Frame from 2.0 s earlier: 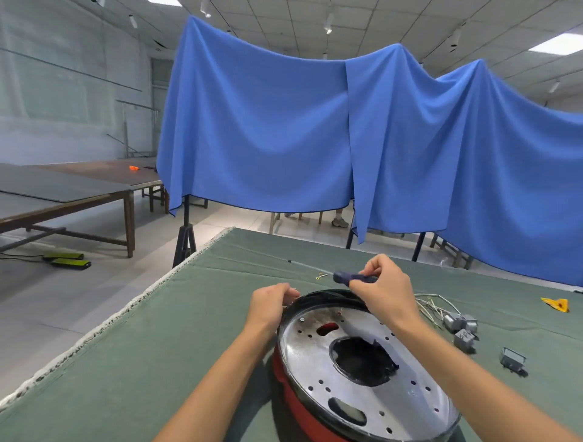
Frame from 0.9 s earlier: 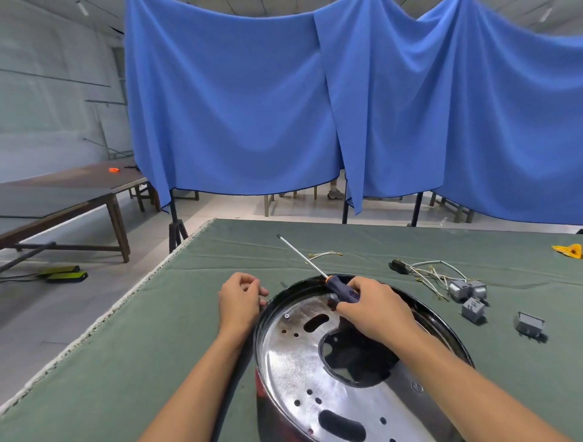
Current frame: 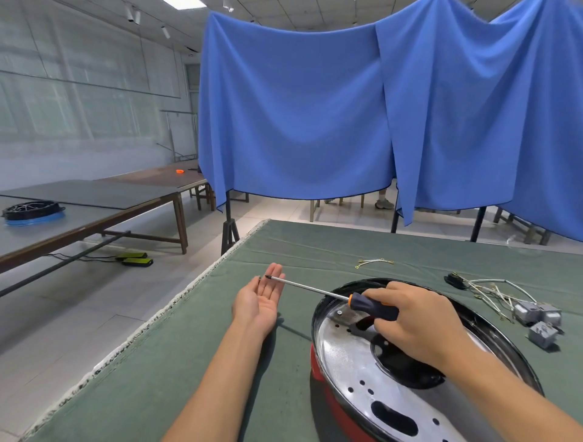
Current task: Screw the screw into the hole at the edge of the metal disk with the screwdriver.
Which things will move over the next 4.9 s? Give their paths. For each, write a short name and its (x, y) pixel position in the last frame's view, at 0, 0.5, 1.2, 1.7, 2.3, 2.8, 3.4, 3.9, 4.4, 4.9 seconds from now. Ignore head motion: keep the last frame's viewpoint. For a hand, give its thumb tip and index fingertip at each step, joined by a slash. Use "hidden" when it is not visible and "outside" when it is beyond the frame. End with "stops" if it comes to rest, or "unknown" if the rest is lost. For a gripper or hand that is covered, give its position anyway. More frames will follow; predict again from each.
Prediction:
round metal disk with black rim and red base: (414, 365) (414, 365) (414, 365) (411, 370) (414, 364) (435, 367) (425, 301) (417, 297) (416, 298) (411, 299)
screwdriver with dark blue and orange handle: (357, 302) (357, 302) (356, 302) (381, 275) (443, 262) (434, 272) (487, 243) (482, 242) (477, 244) (473, 247)
small screw: (266, 276) (264, 277) (265, 274) (303, 220) (360, 188) (363, 203) (419, 123) (412, 122) (405, 125) (399, 132)
left hand: (262, 278)/(277, 271) (264, 277)/(279, 271) (264, 272)/(275, 270) (326, 357)/(324, 358) (358, 285)/(370, 280) (345, 333)/(347, 341) (381, 227)/(386, 210) (368, 224)/(400, 212) (374, 219)/(393, 213) (360, 227)/(382, 212)
right hand: (371, 314)/(352, 293) (370, 312)/(356, 298) (361, 308)/(359, 297) (381, 283)/(388, 285) (442, 272)/(447, 281) (432, 279)/(436, 292) (483, 257)/(486, 261) (477, 258)/(482, 259) (474, 260)/(481, 262) (467, 263)/(478, 264)

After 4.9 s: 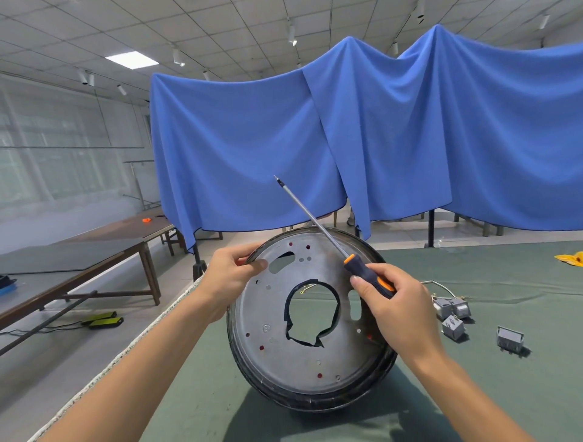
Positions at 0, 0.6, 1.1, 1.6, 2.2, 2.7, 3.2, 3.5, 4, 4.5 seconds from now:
round metal disk with black rim and red base: (312, 319) (310, 321) (313, 320) (301, 317) (306, 347) (298, 360) (300, 359) (305, 358) (303, 362) (296, 355)
screwdriver with dark blue and orange handle: (353, 263) (348, 269) (349, 266) (344, 271) (327, 227) (317, 240) (317, 238) (330, 240) (319, 243) (316, 239)
small screw: (275, 177) (266, 183) (267, 179) (261, 187) (249, 134) (228, 136) (225, 132) (240, 129) (224, 142) (221, 139)
left hand: (267, 260)/(279, 245) (266, 253)/(281, 256) (271, 259)/(284, 246) (254, 268)/(264, 256) (267, 277)/(273, 281) (280, 259)/(270, 286) (278, 263)/(270, 281) (289, 259)/(279, 282) (279, 263)/(268, 290) (268, 262)/(259, 289)
right hand: (353, 278)/(358, 278) (348, 283)/(354, 283) (350, 282)/(355, 281) (345, 286)/(348, 284) (325, 236)/(329, 239) (314, 256)/(319, 253) (314, 254)/(318, 250) (327, 255)/(330, 249) (318, 260)/(321, 252) (315, 254)/(317, 249)

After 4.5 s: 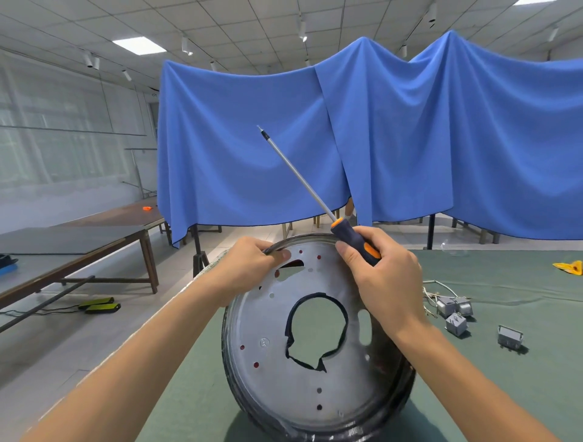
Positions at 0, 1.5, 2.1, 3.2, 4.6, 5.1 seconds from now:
round metal disk with black rim and red base: (317, 335) (302, 279) (306, 279) (335, 303) (354, 348) (353, 349)
screwdriver with dark blue and orange handle: (342, 228) (343, 280) (326, 241) (264, 212) (295, 232) (297, 236)
small screw: (259, 128) (256, 243) hidden hidden (289, 312) (291, 315)
left hand: (289, 249)/(280, 274) (246, 249)/(245, 242) (254, 247)/(252, 239) (272, 278)/(263, 283) (290, 313)/(292, 315) (286, 316)/(299, 302)
right hand: (339, 242)/(342, 238) (350, 282)/(357, 283) (335, 229)/(353, 235) (231, 158)/(261, 152) (282, 195)/(294, 193) (284, 201)/(291, 196)

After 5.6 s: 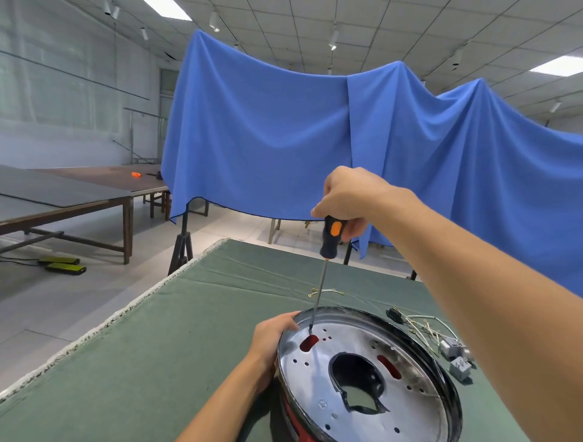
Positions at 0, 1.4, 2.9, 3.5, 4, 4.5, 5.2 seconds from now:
round metal disk with black rim and red base: (364, 381) (366, 379) (369, 383) (366, 385) (368, 384) (365, 386) (282, 292)
screwdriver with dark blue and orange handle: (329, 250) (328, 251) (338, 257) (329, 254) (328, 255) (334, 231) (391, 284)
left hand: (296, 335)/(312, 323) (296, 334)/(310, 325) (298, 333)/(311, 322) (298, 332)/(304, 322) (295, 332)/(289, 332) (294, 326)/(284, 341) (240, 312)/(251, 312)
right hand: (319, 209)/(332, 209) (323, 220)/(330, 215) (335, 208)/(358, 214) (327, 215)/(340, 220) (332, 211)/(341, 218) (338, 183)/(359, 182) (403, 300)/(396, 296)

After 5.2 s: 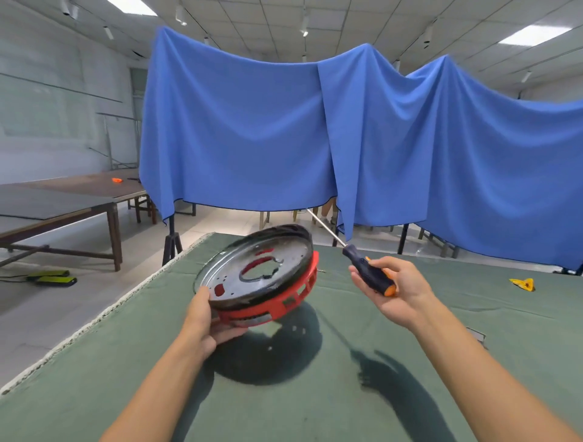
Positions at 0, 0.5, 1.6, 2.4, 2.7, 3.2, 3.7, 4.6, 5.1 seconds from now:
round metal disk with black rim and red base: (259, 273) (234, 251) (208, 248) (301, 344) (316, 350) (338, 371) (343, 371) (313, 367) (313, 367)
screwdriver with dark blue and orange handle: (353, 254) (340, 298) (289, 297) (361, 262) (335, 275) (334, 276) (347, 280) (313, 271) (307, 272)
left hand: (220, 295)/(231, 294) (210, 283)/(220, 288) (181, 286)/(183, 298) (251, 295)/(249, 311) (272, 301)/(260, 309) (291, 307)/(308, 304) (282, 305)/(294, 306) (291, 269)/(304, 278) (289, 270)/(296, 273)
right hand: (364, 267)/(358, 265) (320, 307)/(328, 306) (279, 311)/(282, 307) (334, 271)/(337, 271) (311, 286)/(316, 288) (311, 284)/(316, 286) (322, 285)/(329, 287) (289, 265)/(292, 269) (281, 263)/(285, 270)

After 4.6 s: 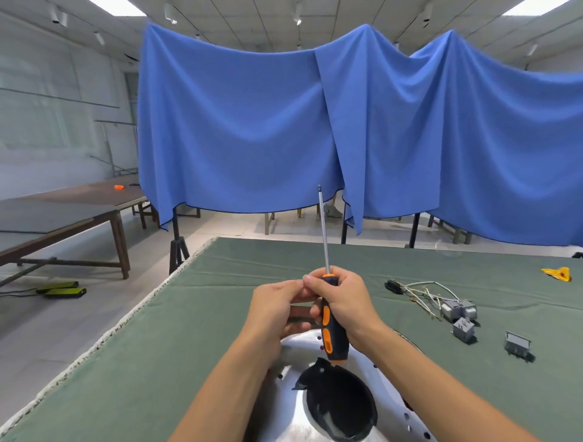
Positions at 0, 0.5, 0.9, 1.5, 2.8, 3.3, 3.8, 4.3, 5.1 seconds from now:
round metal disk with black rim and red base: (341, 392) (341, 392) (341, 392) (341, 392) (341, 392) (338, 398) (321, 362) (304, 302) (306, 303)
screwdriver with dark blue and orange handle: (330, 282) (323, 284) (295, 281) (293, 311) (308, 274) (377, 269) (375, 255) (368, 251) (374, 245)
small screw: hidden hidden hidden (224, 285) (209, 293) (272, 263) (280, 232) (262, 241) (266, 240)
left hand: (305, 282)/(321, 292) (303, 283)/(311, 286) (229, 266)/(237, 272) (221, 282)/(232, 280) (246, 275)/(257, 280) (282, 298)/(267, 309) (257, 300)/(252, 318) (238, 287)/(243, 275) (244, 274)/(241, 257)
right hand: (302, 277)/(306, 281) (293, 275)/(298, 283) (303, 276)/(305, 301) (293, 304)/(330, 329) (320, 283)/(290, 267) (353, 256)/(355, 258) (347, 243)/(349, 245) (338, 234)/(352, 240) (346, 227)/(361, 238)

